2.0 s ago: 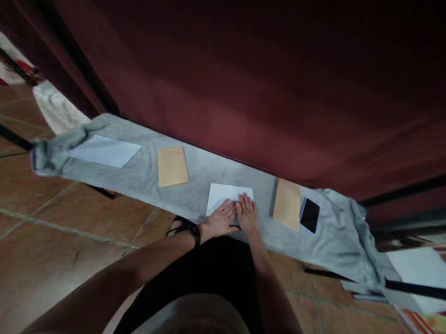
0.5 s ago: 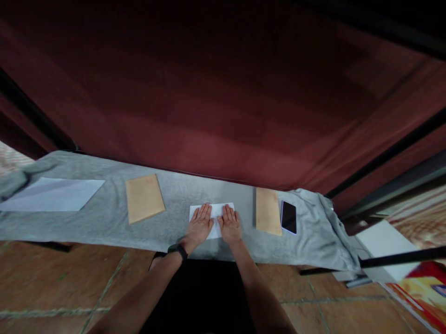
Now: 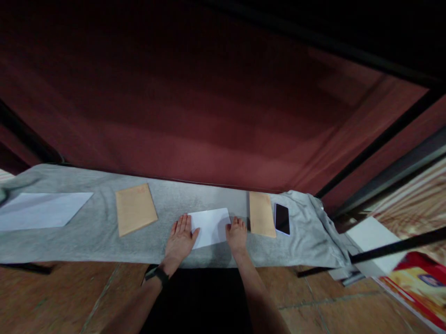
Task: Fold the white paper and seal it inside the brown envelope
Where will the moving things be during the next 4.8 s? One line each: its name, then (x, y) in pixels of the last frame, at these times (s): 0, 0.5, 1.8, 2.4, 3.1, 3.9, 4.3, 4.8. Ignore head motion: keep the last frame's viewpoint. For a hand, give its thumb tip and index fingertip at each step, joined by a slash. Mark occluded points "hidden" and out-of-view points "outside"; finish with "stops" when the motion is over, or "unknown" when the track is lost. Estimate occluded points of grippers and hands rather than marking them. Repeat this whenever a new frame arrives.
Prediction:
left hand: (197, 231)/(190, 218) (194, 230)/(190, 219) (188, 229)/(198, 227) (195, 228)/(193, 214) (203, 234)/(206, 223) (203, 234)/(196, 221) (210, 237)/(213, 225) (209, 234)/(210, 221)
right hand: (231, 226)/(233, 220) (229, 219)/(228, 223) (227, 243)/(221, 239) (227, 230)/(226, 222) (215, 232)/(214, 224) (217, 232)/(221, 221) (218, 232)/(220, 221) (214, 237)/(217, 225)

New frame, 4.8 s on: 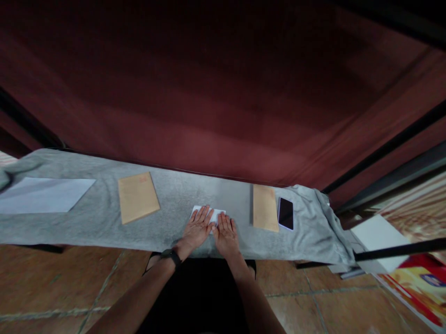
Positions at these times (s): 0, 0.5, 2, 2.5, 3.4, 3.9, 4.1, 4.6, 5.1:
folded white paper: (210, 219) (210, 221) (209, 221) (205, 222) (211, 218) (207, 218) (206, 219) (202, 222) (202, 223)
left hand: (211, 224)/(213, 212) (202, 223)/(201, 210) (200, 219)/(199, 208) unknown
right hand: (216, 228)/(219, 216) (220, 229)/(222, 217) (209, 226)/(213, 213) (213, 223)/(219, 211) (228, 219)/(229, 211) (213, 220)/(212, 212) (210, 222)/(214, 211) stops

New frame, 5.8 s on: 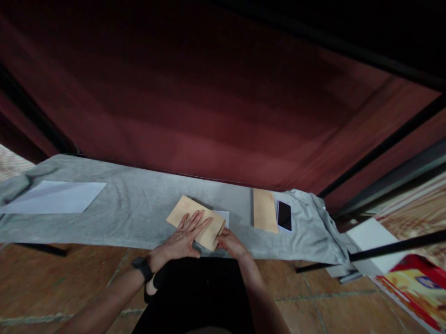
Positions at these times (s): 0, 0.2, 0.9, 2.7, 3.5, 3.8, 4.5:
folded white paper: (221, 218) (221, 218) (221, 218) (221, 218) (213, 221) (217, 214) (215, 237)
brown envelope: (196, 222) (199, 224) (201, 221) (188, 263) (160, 250) (160, 250) (164, 252)
left hand: (198, 252)/(208, 221) (201, 251)/(214, 220) (212, 250)/(222, 231) (195, 273)/(209, 247) (177, 251)/(167, 226) (177, 253)/(169, 226) (179, 257)/(179, 228)
right hand: (213, 240)/(210, 232) (216, 243)/(212, 239) (222, 231)/(220, 229) unknown

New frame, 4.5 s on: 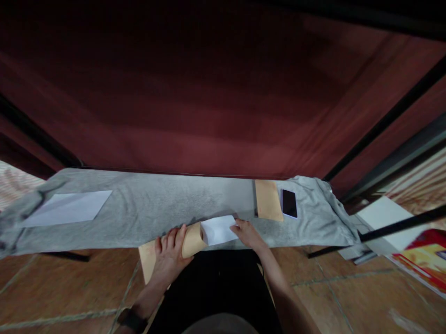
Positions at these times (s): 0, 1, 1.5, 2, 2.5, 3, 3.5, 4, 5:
brown envelope: (172, 250) (192, 241) (200, 224) (207, 207) stops
left hand: (188, 252)/(184, 226) (203, 248)/(205, 222) (203, 239)/(191, 216) (207, 225)/(205, 218) (201, 224)/(202, 213) (196, 229)/(204, 222) (200, 227)/(204, 221) (212, 196)/(213, 188) (218, 226)/(223, 214)
right hand: (232, 228)/(231, 232) (224, 234)/(223, 233) (226, 227)/(226, 229) unknown

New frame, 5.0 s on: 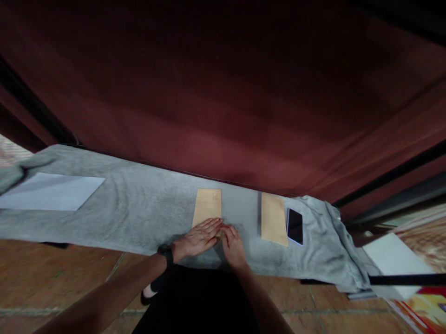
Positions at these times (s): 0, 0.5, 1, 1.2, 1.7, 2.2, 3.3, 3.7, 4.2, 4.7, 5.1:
left hand: (216, 241)/(224, 227) (209, 249)/(220, 239) (208, 248)/(219, 241) (208, 248)/(218, 240) (207, 248)/(217, 241) (210, 218)/(212, 206) (211, 241)/(217, 228) (200, 238)/(209, 231) (205, 254)/(211, 238) (208, 255)/(210, 236) (216, 246)/(218, 228)
right hand: (225, 235)/(218, 230) (210, 218)/(208, 206) (210, 205)/(213, 193) (209, 211)/(211, 199) (211, 235)/(209, 222) (210, 250)/(210, 233) (217, 238)/(212, 233) (215, 241)/(210, 233) (209, 251)/(210, 237) (212, 251)/(215, 236) (212, 251)/(214, 236)

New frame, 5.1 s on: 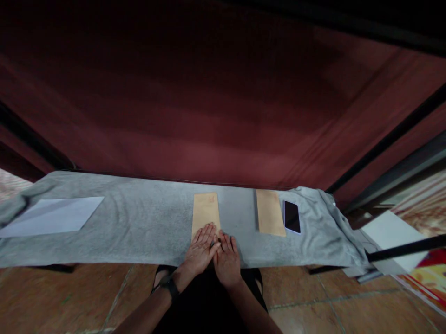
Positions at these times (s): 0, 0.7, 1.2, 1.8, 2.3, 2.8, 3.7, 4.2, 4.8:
brown envelope: (206, 216) (206, 216) (209, 209) (215, 217) (213, 216) (212, 218) stops
left hand: (217, 246)/(216, 229) (200, 239)/(194, 224) (213, 231)/(204, 213) (207, 238)/(206, 222) (210, 234)/(211, 223) (225, 209)/(226, 199) (225, 234)/(230, 222) (220, 255)/(228, 240) (212, 263)/(220, 245)
right hand: (213, 251)/(214, 236) (211, 250)/(214, 235) (213, 236)/(212, 231) (218, 235)/(212, 242) (216, 254)/(214, 239) (219, 253)/(214, 238) (225, 247)/(219, 245) (229, 240)/(223, 238) (220, 250)/(219, 234)

